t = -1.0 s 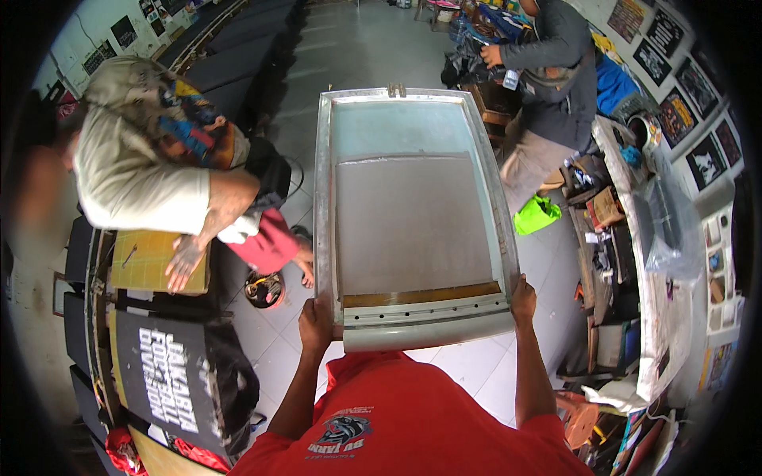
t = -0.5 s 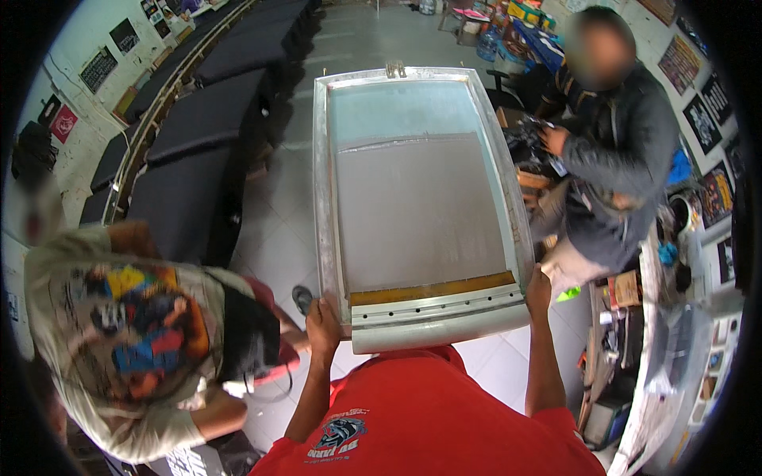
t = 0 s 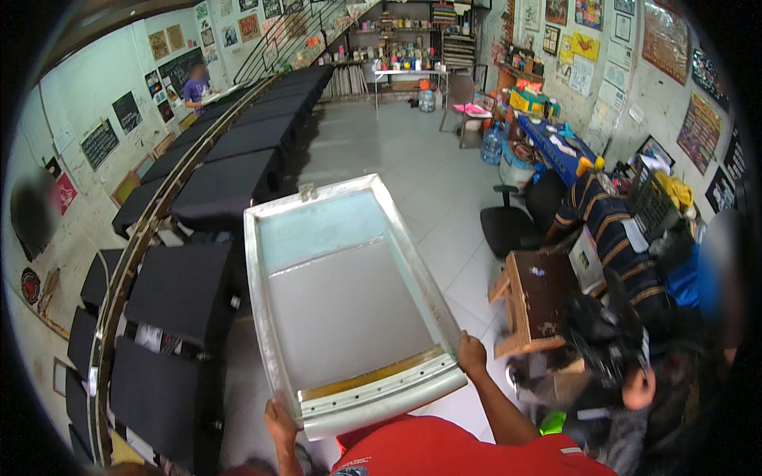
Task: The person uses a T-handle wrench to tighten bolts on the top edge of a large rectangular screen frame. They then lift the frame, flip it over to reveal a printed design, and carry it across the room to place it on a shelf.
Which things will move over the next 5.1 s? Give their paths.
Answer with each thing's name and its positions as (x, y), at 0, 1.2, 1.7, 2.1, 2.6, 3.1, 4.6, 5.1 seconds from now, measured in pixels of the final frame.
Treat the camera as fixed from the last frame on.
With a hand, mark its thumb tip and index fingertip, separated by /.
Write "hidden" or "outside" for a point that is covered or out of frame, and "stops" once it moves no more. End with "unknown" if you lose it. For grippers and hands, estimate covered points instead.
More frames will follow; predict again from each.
aluminum screen printing frame with squeegee: (342, 300) (398, 66) (418, 50) (419, 41) (432, 36) (442, 35) (459, 38) (461, 39)
left hand: (274, 398)/(284, 405) (354, 115)/(354, 122) (383, 81)/(383, 86) (392, 66)/(393, 70) (413, 57)/(413, 60) (428, 51)/(427, 54) (443, 49)/(442, 52) (443, 49)/(442, 52)
right hand: (465, 330)/(461, 344) (444, 116)/(443, 124) (454, 95)/(452, 100) (452, 78)/(450, 83) (460, 70)/(459, 74) (471, 62)/(470, 66) (483, 57)/(483, 61) (482, 55)/(482, 58)

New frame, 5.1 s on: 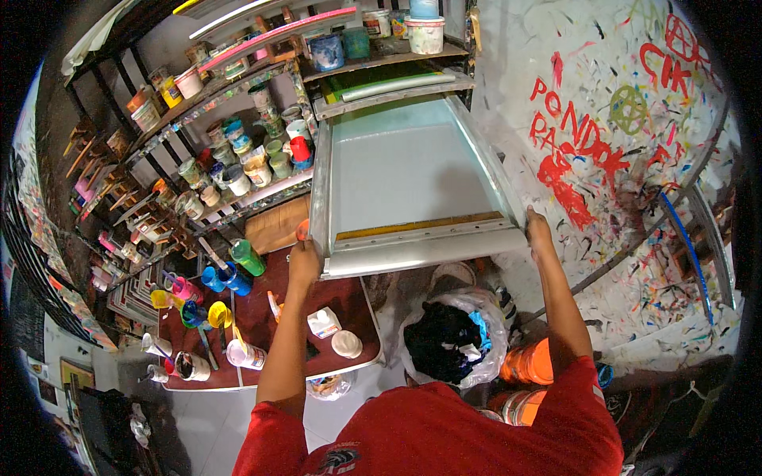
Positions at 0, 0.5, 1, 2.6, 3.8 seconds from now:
aluminum screen printing frame with squeegee: (408, 169) (407, 153) (399, 132) (394, 117) (337, 188)
left hand: (308, 237)/(310, 247) (310, 214)/(308, 223) (314, 183)/(314, 196) (318, 148)/(319, 158) (302, 454)/(306, 452)
right hand: (529, 206)/(523, 221) (517, 186)/(511, 202) (505, 165)/(497, 179) (478, 118)/(471, 127) (292, 386)/(292, 388)

